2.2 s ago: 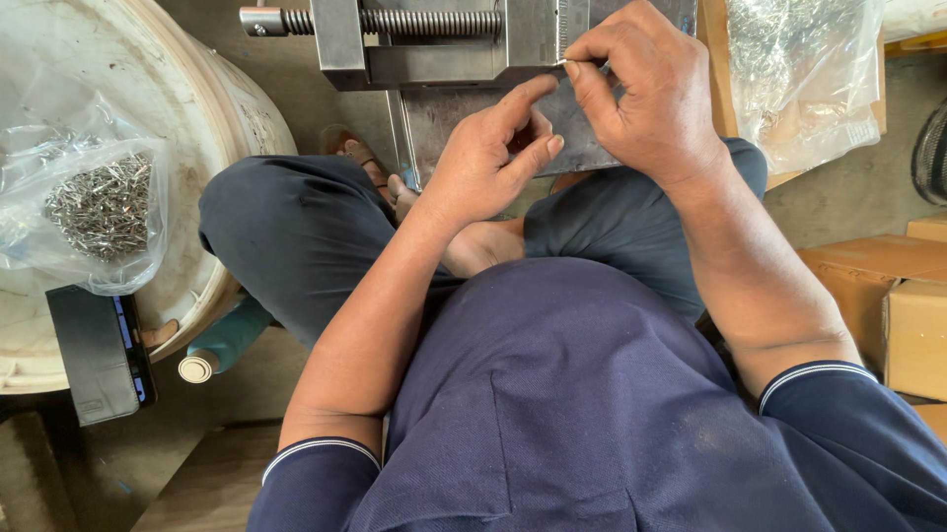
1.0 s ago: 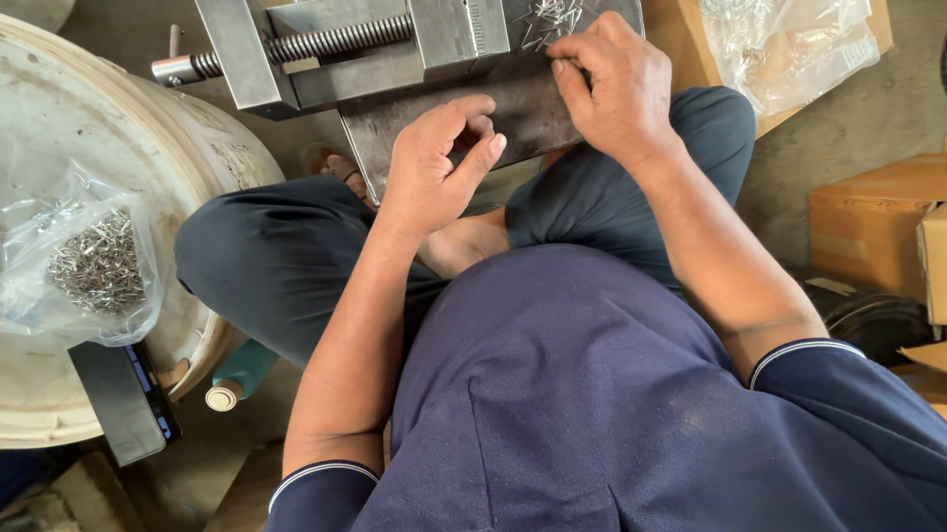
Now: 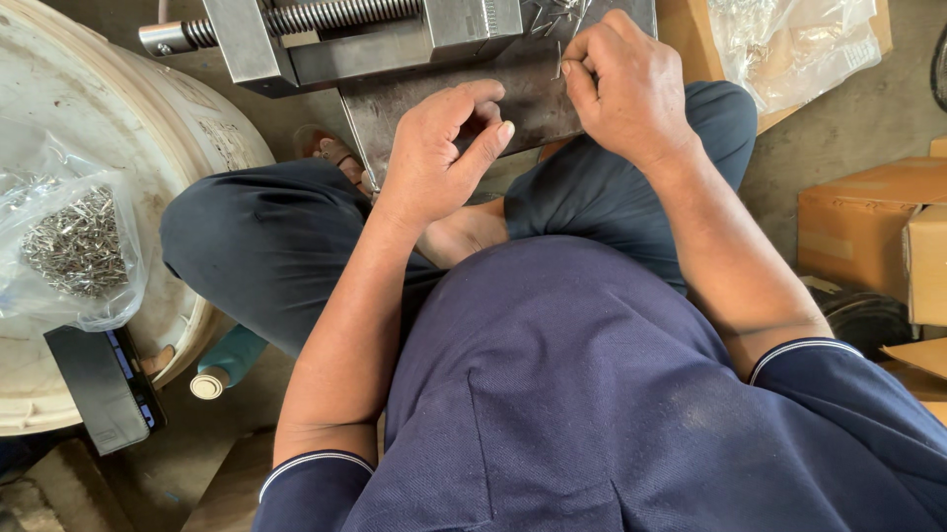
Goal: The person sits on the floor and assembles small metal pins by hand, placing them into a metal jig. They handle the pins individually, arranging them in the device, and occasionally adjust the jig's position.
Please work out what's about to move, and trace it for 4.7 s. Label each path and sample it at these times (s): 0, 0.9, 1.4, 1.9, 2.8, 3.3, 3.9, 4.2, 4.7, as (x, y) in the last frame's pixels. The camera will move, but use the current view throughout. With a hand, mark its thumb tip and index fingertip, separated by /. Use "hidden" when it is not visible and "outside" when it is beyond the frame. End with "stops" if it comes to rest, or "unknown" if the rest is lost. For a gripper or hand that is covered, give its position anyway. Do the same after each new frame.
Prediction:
small metal pin: (559, 61) (567, 63) (559, 72) (510, 104) (499, 34) (499, 32) (495, 35) hidden hidden
left hand: (508, 131)/(501, 98) (507, 130)/(499, 97) (508, 131)/(501, 95) (498, 118)/(494, 119) (507, 127)/(492, 54) (508, 127)/(495, 53) (509, 128)/(493, 49) (496, 133)/(488, 79) (106, 26)/(161, 34)
right hand: (572, 68)/(581, 72) (583, 70)/(577, 58) (555, 76)/(564, 75) (521, 97)/(520, 103) (515, 28)/(522, 28) (513, 26)/(522, 24) (523, 32)/(525, 22) (581, 50)/(583, 36) (577, 50)/(580, 39)

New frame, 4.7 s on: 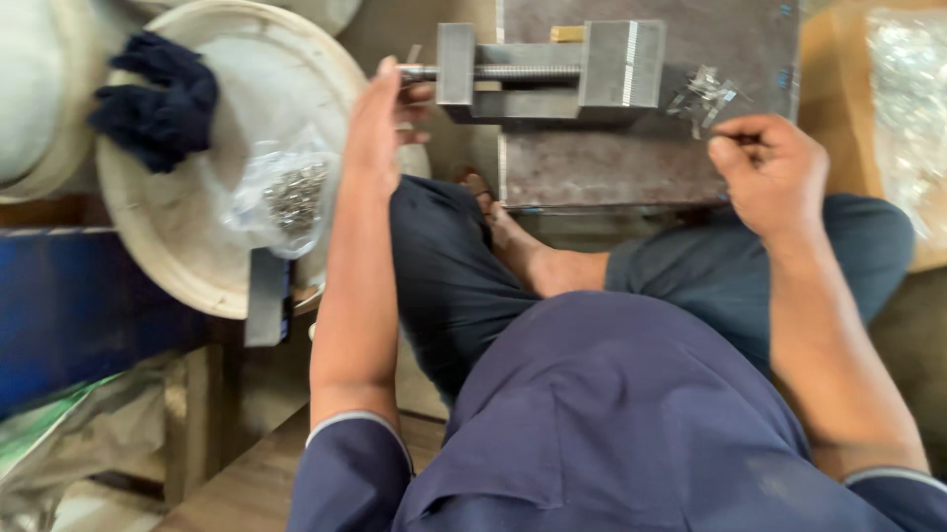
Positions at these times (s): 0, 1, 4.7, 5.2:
steel screw vise jig: (545, 72) (525, 66) hidden (561, 41)
small metal work table: (644, 100) (644, 100) (589, 150) (634, 100)
left hand: (388, 66)/(412, 77) (427, 8)/(422, 38) (525, 110)/(508, 129) (524, 149)/(490, 125)
right hand: (715, 141)/(721, 133) (513, 114)/outside unknown

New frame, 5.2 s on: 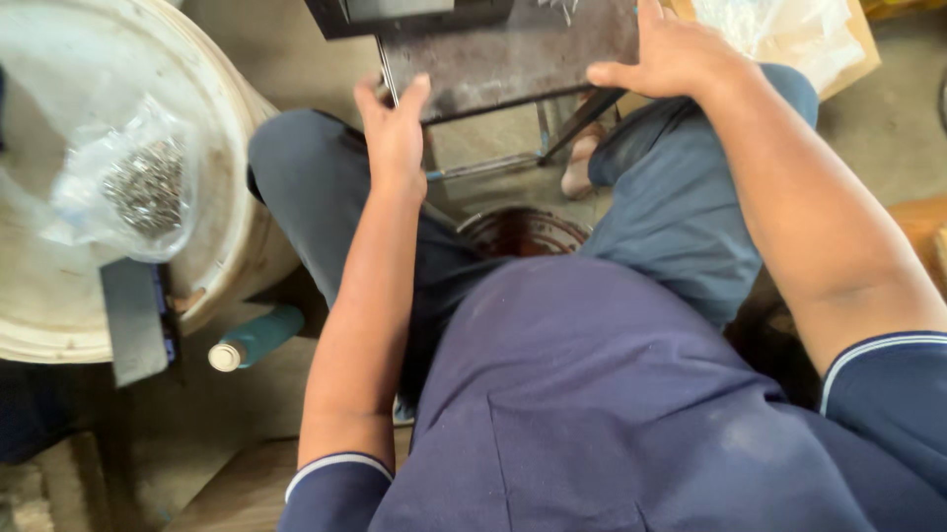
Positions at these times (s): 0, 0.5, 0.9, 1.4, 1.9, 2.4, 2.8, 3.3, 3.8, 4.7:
steel screw vise jig: (414, 7) (414, 7) (414, 7) (414, 7) outside outside outside outside stops
small metal work table: (511, 37) outside stops
left hand: (421, 83)/(386, 72) (522, 44)/(502, 48) (535, 52)/(514, 51) (539, 44)/(516, 24) (516, 11)/outside (492, 8)/outside (487, 1)/outside outside (492, 2)/outside (499, 5)/outside
right hand: (604, 75)/outside outside outside outside outside outside outside outside outside outside

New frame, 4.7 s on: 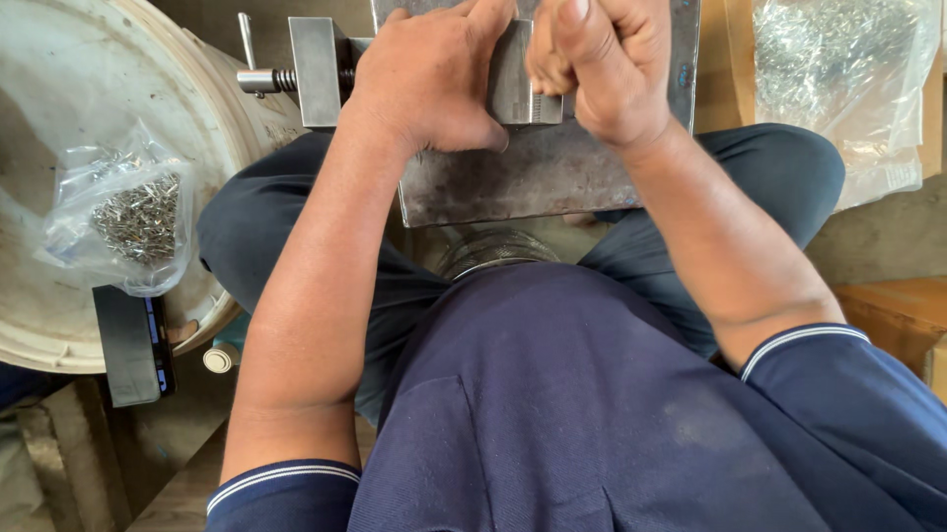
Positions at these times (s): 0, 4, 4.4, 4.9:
steel screw vise jig: (429, 74) (453, 60) (465, 61) (469, 60)
left hand: (495, 136)/(493, 29) (262, 3)/outside outside/(325, 61) outside/(316, 49)
right hand: outside/(571, 74) outside (478, 120)/outside (496, 112)/outside

